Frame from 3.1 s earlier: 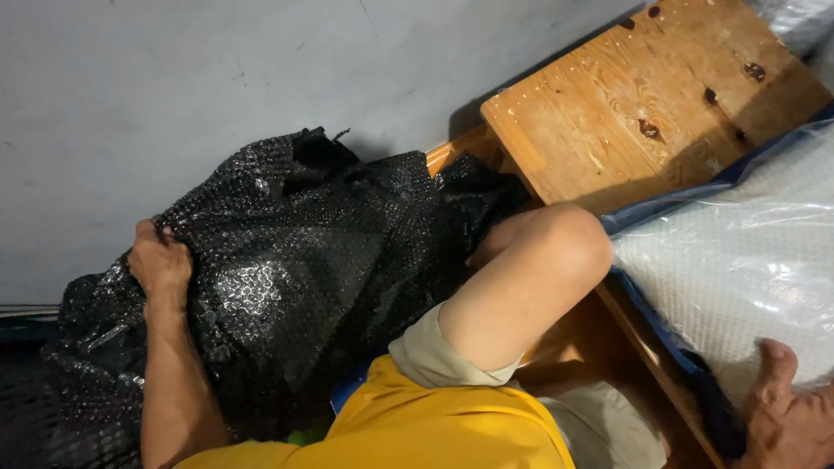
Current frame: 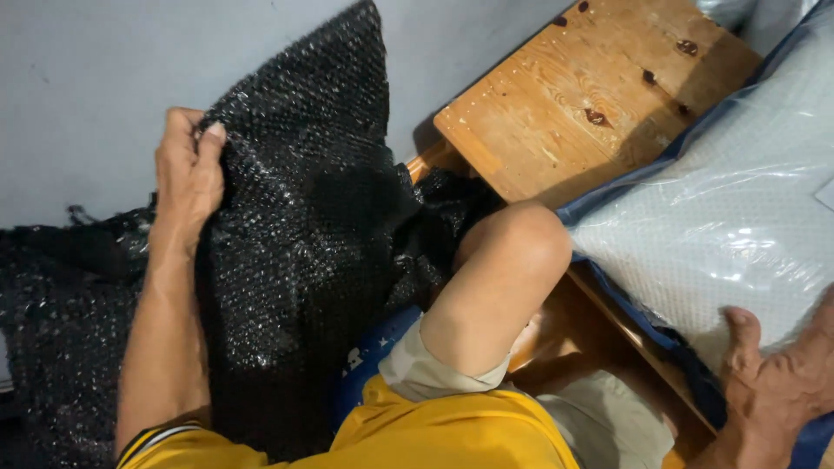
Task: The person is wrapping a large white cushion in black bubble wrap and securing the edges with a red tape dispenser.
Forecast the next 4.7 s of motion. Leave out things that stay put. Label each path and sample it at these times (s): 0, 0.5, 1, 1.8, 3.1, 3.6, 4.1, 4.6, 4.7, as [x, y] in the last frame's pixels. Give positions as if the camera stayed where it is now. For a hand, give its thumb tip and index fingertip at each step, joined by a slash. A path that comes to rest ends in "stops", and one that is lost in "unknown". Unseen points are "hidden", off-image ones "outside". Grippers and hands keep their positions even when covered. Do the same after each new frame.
black bubble wrap sheet: [300, 221] [280, 114] [767, 236] outside [790, 218] outside outside [809, 222] [828, 214]
left hand: [216, 126]/[210, 133] outside [820, 416]/[821, 369] outside outside/[830, 123] outside outside outside outside

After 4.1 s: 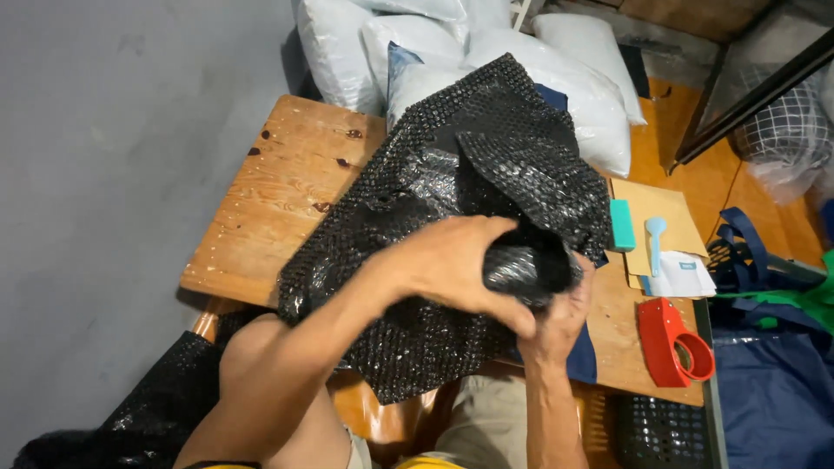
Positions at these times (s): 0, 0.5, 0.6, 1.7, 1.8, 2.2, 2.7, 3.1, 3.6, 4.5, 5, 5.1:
black bubble wrap sheet: [450, 208] [458, 229] [454, 227] [667, 225] [663, 223] [533, 100] [494, 136] [478, 143] [474, 166] [486, 121] [492, 140] [494, 139]
left hand: [545, 340]/[520, 240] [494, 243]/[473, 200] [499, 228]/[481, 205] [507, 282]/[486, 284] [488, 284]/[501, 223] [420, 178]/[359, 128] [409, 160]/[366, 147] [360, 135]/[303, 146] [340, 194]/[324, 175] [396, 191]/[383, 169] [381, 153]/[377, 152] [373, 164]/[367, 158]
right hand: [557, 273]/[564, 254] [582, 223]/[591, 224] [564, 212]/[559, 209] [740, 77]/[774, 64] [747, 51]/[783, 38] [517, 9]/outside [547, 184]/[599, 154] [583, 183]/[611, 144] [666, 151]/[621, 160] [615, 14]/[622, 17] [589, 200]/[596, 193] [610, 191]/[626, 190]

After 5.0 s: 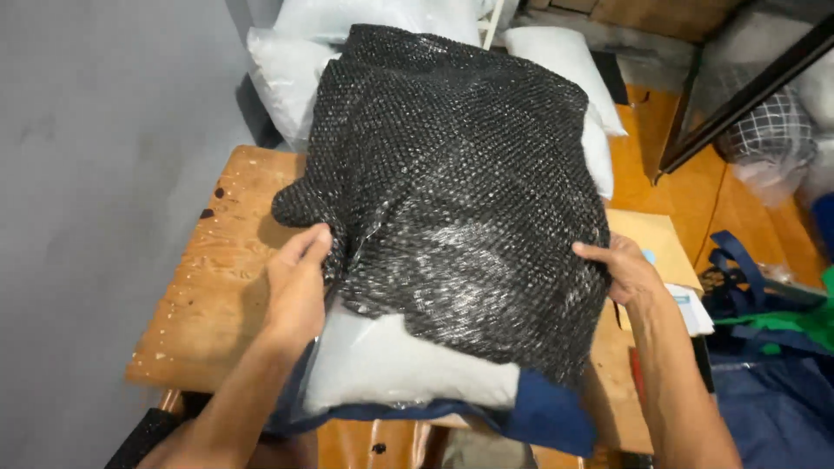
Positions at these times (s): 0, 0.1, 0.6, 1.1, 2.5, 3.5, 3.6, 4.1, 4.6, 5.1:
black bubble wrap sheet: [456, 195] [459, 192] [451, 192] [447, 227] [441, 221] [444, 172] [445, 179] [424, 198] [434, 202] [441, 223]
left hand: [328, 230]/[327, 224] [322, 240]/[317, 230] [283, 232]/[259, 233] [280, 318]/[263, 314] [294, 124]/[303, 142] [318, 86]/[307, 91] [311, 77]/[303, 110] [305, 125]/[298, 121] [309, 184]/[313, 188] [306, 263]/[299, 268]
right hand: [568, 247]/[576, 235] [591, 233]/[608, 228] [587, 284]/[596, 274] [606, 310]/[610, 293] [448, 281]/[470, 232] [450, 277]/[464, 224] [455, 276]/[464, 225] [448, 274]/[456, 218] [457, 274]/[461, 225] [589, 328]/[586, 321]

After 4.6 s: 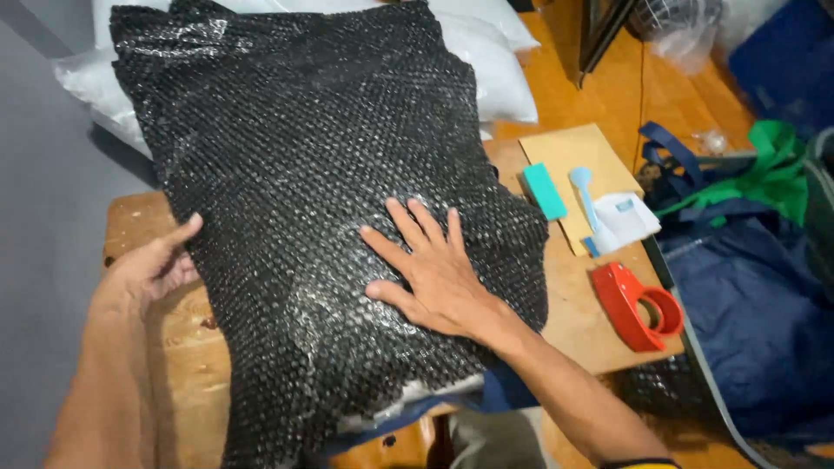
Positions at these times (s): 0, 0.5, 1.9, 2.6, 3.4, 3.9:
black bubble wrap sheet: [339, 202] [357, 220] [359, 224] [357, 210] [348, 216] [338, 243]
left hand: [201, 223]/[211, 224] [231, 309]/[229, 315] [214, 286]/[204, 289] [173, 292]/[134, 280] [370, 338]/[350, 267] [369, 340]/[349, 269]
right hand: [371, 287]/[361, 229] [538, 277]/[536, 268] [542, 274]/[544, 273] [549, 277]/[549, 273] [550, 279]/[553, 274] [384, 340]/[377, 283]

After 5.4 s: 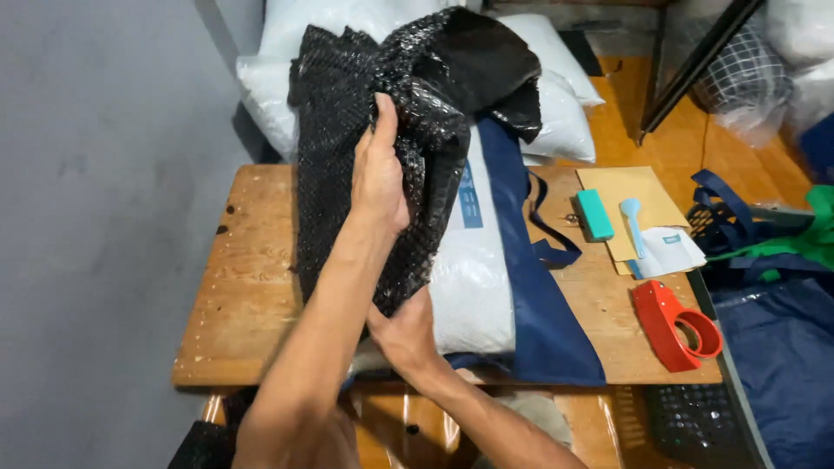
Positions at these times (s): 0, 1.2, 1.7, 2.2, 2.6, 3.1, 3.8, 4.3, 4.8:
black bubble wrap sheet: [397, 143] [431, 229] [448, 198] [409, 171] [398, 165] [422, 168] [402, 148] [412, 168] [427, 214]
left hand: [380, 97]/[406, 102] [329, 207]/[306, 167] [491, 68]/[486, 60] [297, 92]/[300, 89] [303, 163]/[298, 152] [285, 123]/[288, 128] [318, 124]/[298, 120] [293, 113]/[290, 138] [308, 255]/[311, 274]
right hand: [354, 293]/[399, 241] [547, 178]/[550, 174] [568, 71]/[572, 78] unknown

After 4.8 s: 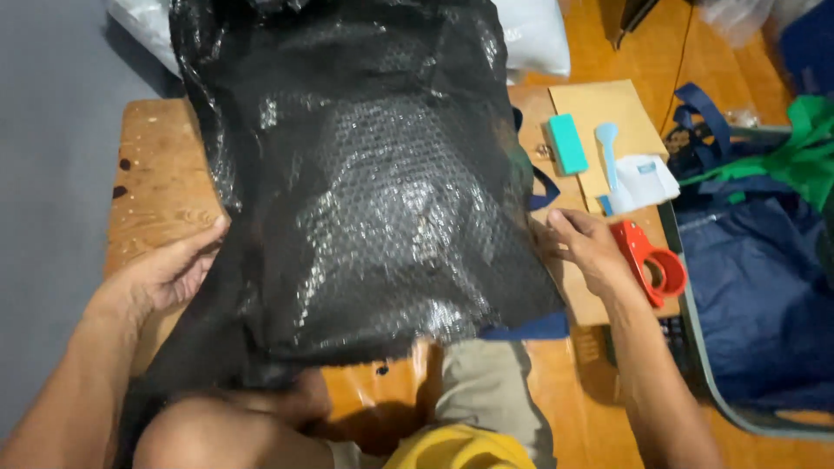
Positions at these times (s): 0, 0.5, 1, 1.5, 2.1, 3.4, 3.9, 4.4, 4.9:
black bubble wrap sheet: [365, 163] [371, 146] [357, 154] [358, 143] [355, 122] [384, 95] [394, 114] [379, 126] [376, 148]
left hand: [225, 223]/[235, 245] [232, 191]/[216, 183] [181, 205]/[176, 211] [183, 224]/[182, 215] [183, 130]/[199, 152] [260, 75]/[240, 33] [396, 213]/[379, 137] [410, 231]/[393, 163] [253, 169]/[239, 167]
right hand: [548, 214]/[544, 213] [543, 188]/[547, 187] [552, 186]/[557, 189] [552, 183]/[553, 186] [519, 43]/[524, 56] [514, 78]/[518, 79] [539, 207]/[550, 193] [529, 224]/[528, 215] [573, 209]/[566, 196]

